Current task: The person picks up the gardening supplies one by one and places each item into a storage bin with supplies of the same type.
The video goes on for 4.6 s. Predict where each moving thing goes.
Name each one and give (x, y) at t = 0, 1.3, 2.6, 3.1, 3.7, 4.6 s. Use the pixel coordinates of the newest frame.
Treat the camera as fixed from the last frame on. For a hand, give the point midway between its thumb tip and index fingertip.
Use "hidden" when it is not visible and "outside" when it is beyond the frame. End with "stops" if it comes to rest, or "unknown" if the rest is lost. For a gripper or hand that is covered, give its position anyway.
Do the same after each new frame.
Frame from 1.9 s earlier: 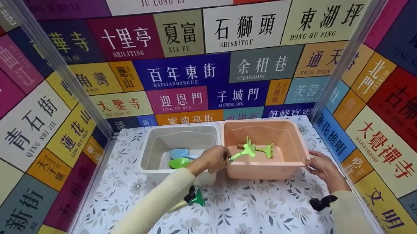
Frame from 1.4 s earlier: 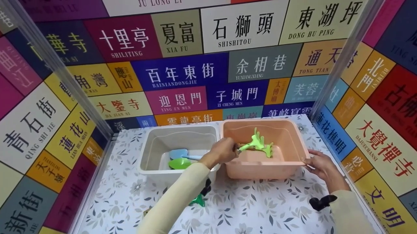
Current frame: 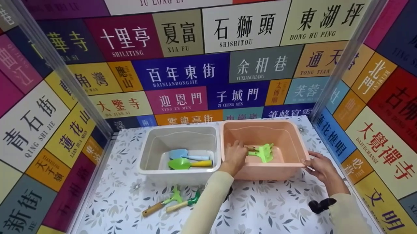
light green hand fork with dark handle: (259, 153) hidden (235, 160) stops
left hand: (250, 152) (256, 153) (231, 171) (220, 183) (206, 193) (190, 199)

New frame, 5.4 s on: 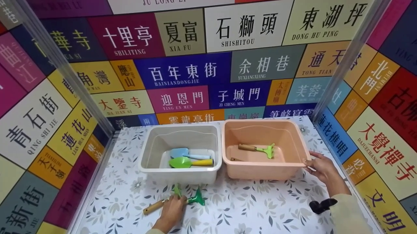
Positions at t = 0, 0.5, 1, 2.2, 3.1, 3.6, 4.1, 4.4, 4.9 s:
dark green rake with pale handle: (190, 200) (190, 200) (189, 201) (198, 198) (214, 195) (219, 184) (224, 173) (230, 170) (237, 159)
left hand: (189, 199) (188, 199) (187, 201) (199, 200) (214, 197) (216, 186) (222, 174) (226, 170) (231, 159)

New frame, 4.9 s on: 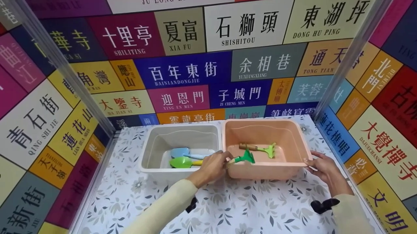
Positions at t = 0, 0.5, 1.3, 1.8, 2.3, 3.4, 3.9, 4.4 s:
dark green rake with pale handle: (238, 159) (248, 153) (255, 153) (256, 154) hidden (240, 159) stops
left hand: (232, 159) (242, 151) (249, 150) (250, 152) (250, 148) (236, 159) (226, 174) (210, 187)

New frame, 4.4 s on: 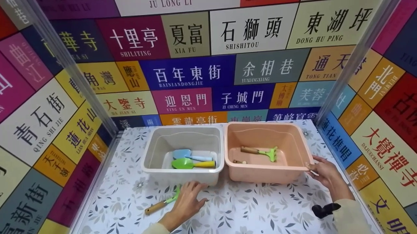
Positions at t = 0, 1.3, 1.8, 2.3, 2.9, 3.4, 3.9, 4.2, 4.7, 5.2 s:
light green rake with brown wooden handle: (164, 203) (165, 203) (164, 203) (164, 203) (165, 202) (169, 200) (175, 199) (181, 198) (193, 195) (200, 188)
left hand: (211, 189) (172, 201) (168, 203) (167, 200) (169, 200) (170, 198) (178, 198) (184, 196) (194, 191) (199, 185)

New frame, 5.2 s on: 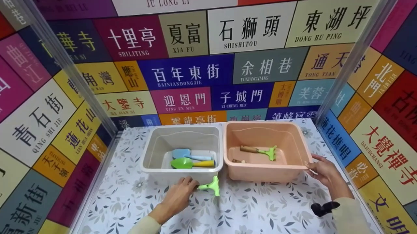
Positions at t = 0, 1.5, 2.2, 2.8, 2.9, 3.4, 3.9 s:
light green rake with brown wooden handle: (199, 187) (224, 164) (234, 160) (240, 153) (240, 153) (244, 153) (245, 157)
left hand: (199, 184) (223, 160) (231, 155) (239, 151) (241, 151) (243, 149) (245, 152)

